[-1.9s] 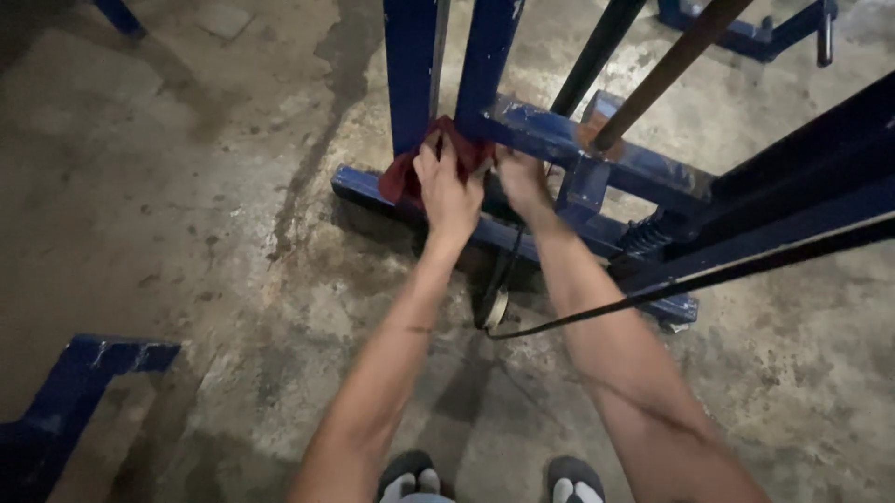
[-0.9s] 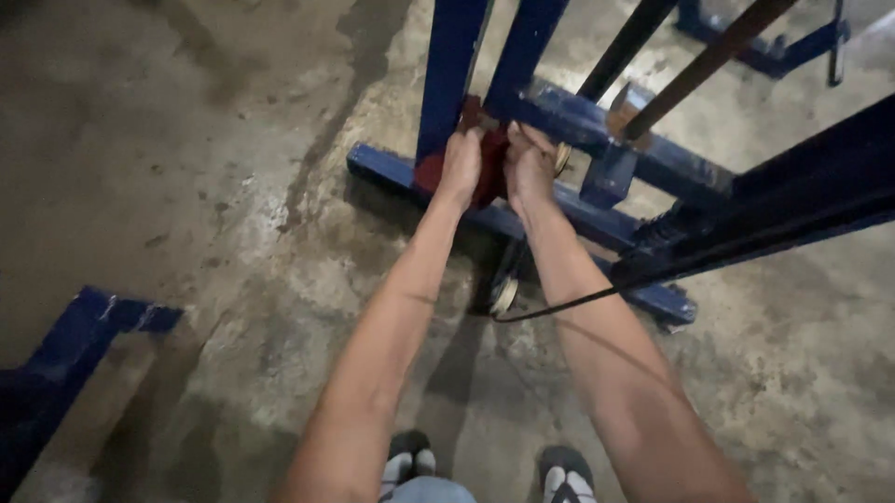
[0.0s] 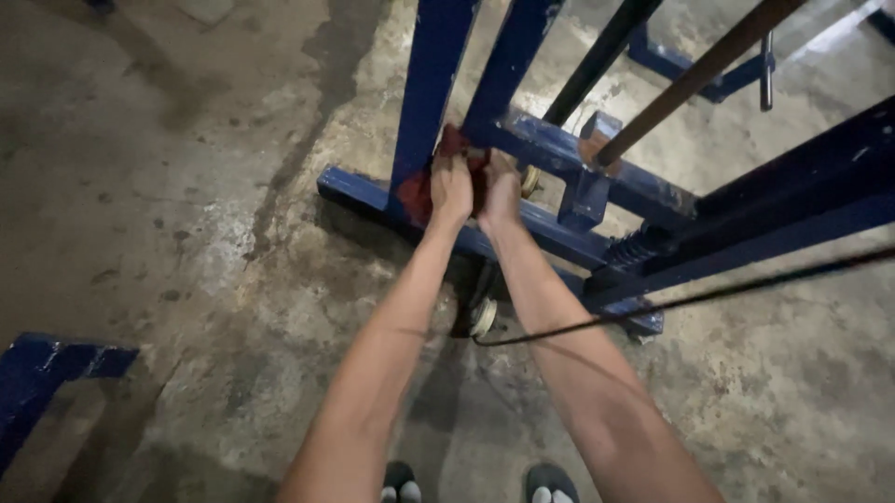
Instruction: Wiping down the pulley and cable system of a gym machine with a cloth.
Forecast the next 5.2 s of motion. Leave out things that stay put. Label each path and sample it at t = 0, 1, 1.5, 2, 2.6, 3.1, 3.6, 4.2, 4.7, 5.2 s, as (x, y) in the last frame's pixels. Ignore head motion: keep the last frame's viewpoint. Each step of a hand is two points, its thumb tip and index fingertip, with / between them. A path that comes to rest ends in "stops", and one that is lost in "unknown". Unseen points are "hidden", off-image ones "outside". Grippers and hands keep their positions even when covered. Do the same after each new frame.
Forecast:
dark red cloth: (445, 175) (435, 179) (434, 179) (438, 177) (438, 175) (436, 174) (425, 184) (430, 179) (433, 183) (432, 201)
left hand: (457, 150)/(450, 124) (446, 152)/(446, 136) (439, 172)/(437, 158) (443, 169)/(444, 167) (440, 140)/(449, 147) (425, 156)/(436, 149) (431, 175)/(422, 155) (442, 157)/(434, 133) (449, 166)/(428, 142) (458, 214)/(456, 200)
right hand: (493, 147)/(477, 149) (496, 137)/(491, 140) (484, 158)/(472, 156) (487, 161)/(482, 155) (489, 156)/(478, 162) (482, 168)/(473, 171) (486, 167)/(471, 171) (491, 161)/(474, 160) (479, 172)/(463, 164) (473, 194)/(462, 181)

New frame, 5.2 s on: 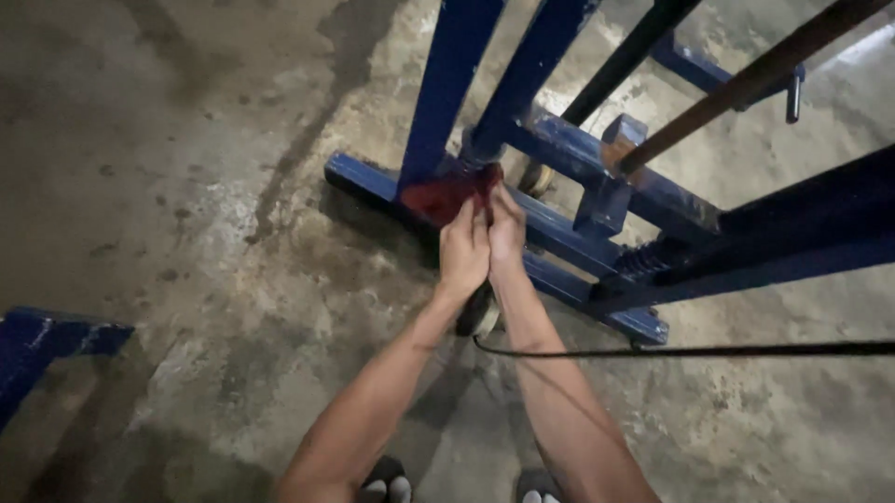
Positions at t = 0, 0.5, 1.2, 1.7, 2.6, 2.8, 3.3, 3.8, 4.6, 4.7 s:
dark red cloth: (452, 194) (489, 199) (448, 252) (426, 236) (471, 265) (476, 265) (451, 272) (497, 276) (498, 254) (499, 256)
left hand: (480, 211)/(478, 195) (512, 231)/(506, 191) (431, 236)/(431, 229) (462, 272)/(462, 236) (467, 300)/(494, 293) (480, 287)/(505, 276) (452, 285)/(457, 272) (489, 289)/(505, 277) (508, 265)/(516, 247) (512, 262)/(517, 238)
right hand: (496, 190)/(485, 174) (523, 241)/(511, 218) (504, 252)/(479, 246) (551, 265)/(531, 257) (530, 311)/(507, 310) (527, 310)/(508, 312) (527, 310)/(504, 312) (525, 315)/(499, 319) (520, 327)/(498, 332) (518, 326)/(497, 331)

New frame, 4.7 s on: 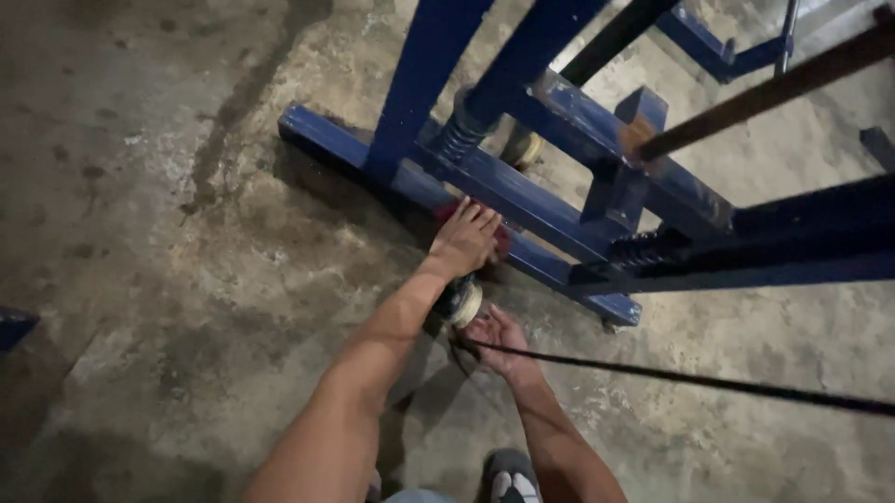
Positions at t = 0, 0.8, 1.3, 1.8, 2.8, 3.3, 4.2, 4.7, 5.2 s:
dark red cloth: (478, 231) (457, 262) (453, 284) (462, 272) (404, 213) (198, 102) (405, 218) (406, 216) (234, 118)
left hand: (491, 237)/(498, 212) (457, 274)/(467, 271) (442, 284)/(454, 265) (453, 269)/(459, 257) (367, 172)/(370, 181) (175, 98)/(177, 93) (417, 216)/(419, 216) (415, 207)/(427, 207) (299, 130)/(306, 127)
right hand: (493, 303)/(471, 308) (503, 298)/(479, 298) (505, 293)/(497, 300) (508, 302)/(487, 307) (499, 293)/(472, 298) (493, 291)/(470, 297) (496, 246)/(481, 245) (444, 239)/(443, 233) (453, 241)/(450, 246)

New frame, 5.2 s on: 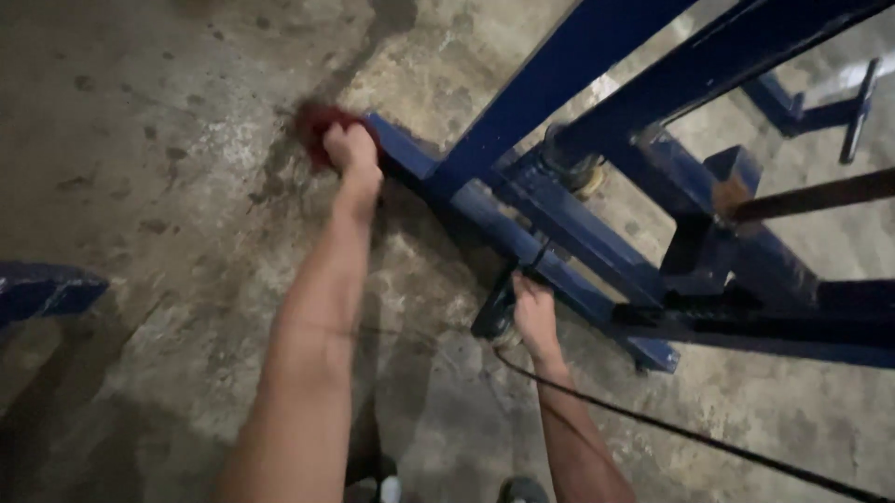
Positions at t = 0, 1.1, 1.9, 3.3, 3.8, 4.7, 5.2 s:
dark red cloth: (326, 131) (467, 238) (408, 188) (507, 287) (502, 290) (596, 394) (656, 391)
left hand: (382, 150)/(388, 148) (506, 240)/(509, 246) (403, 165)/(404, 172) (505, 298)/(511, 297) (503, 297)/(511, 291) (611, 388)/(607, 367) (685, 381)/(657, 363)
right hand: (516, 279)/(511, 283) (538, 282)/(532, 286) (540, 294)/(542, 296) (561, 299)/(543, 286) (561, 298)/(537, 284) (623, 395)/(604, 387) (660, 448)/(650, 417)

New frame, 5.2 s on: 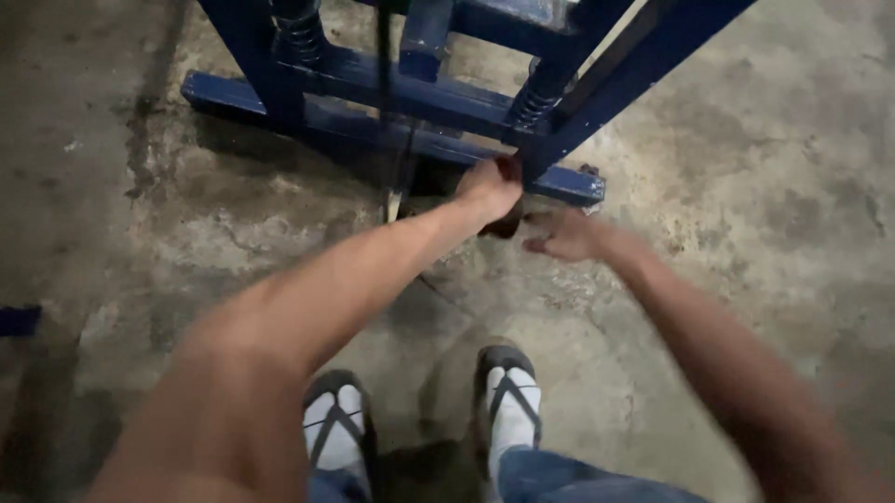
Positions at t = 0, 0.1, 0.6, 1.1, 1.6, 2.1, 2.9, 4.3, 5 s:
dark red cloth: (505, 200) (496, 218) (432, 160) (431, 159) (432, 159) (448, 170) (546, 166) (398, 184) (414, 207)
left hand: (518, 176)/(502, 175) (509, 176)/(491, 178) (415, 140)/(422, 150) (429, 139)/(428, 144) (419, 130)/(423, 132) (469, 147)/(465, 153) (493, 142)/(497, 145) (418, 204)/(427, 205) (391, 227)/(388, 227)
right hand: (529, 250)/(524, 229) (521, 238)/(517, 218) (509, 208)/(505, 202) (498, 218)/(486, 200) (499, 214)/(501, 209) (511, 187)/(507, 180) (545, 195)/(535, 184) (394, 170)/(398, 177) (398, 183)/(395, 181)

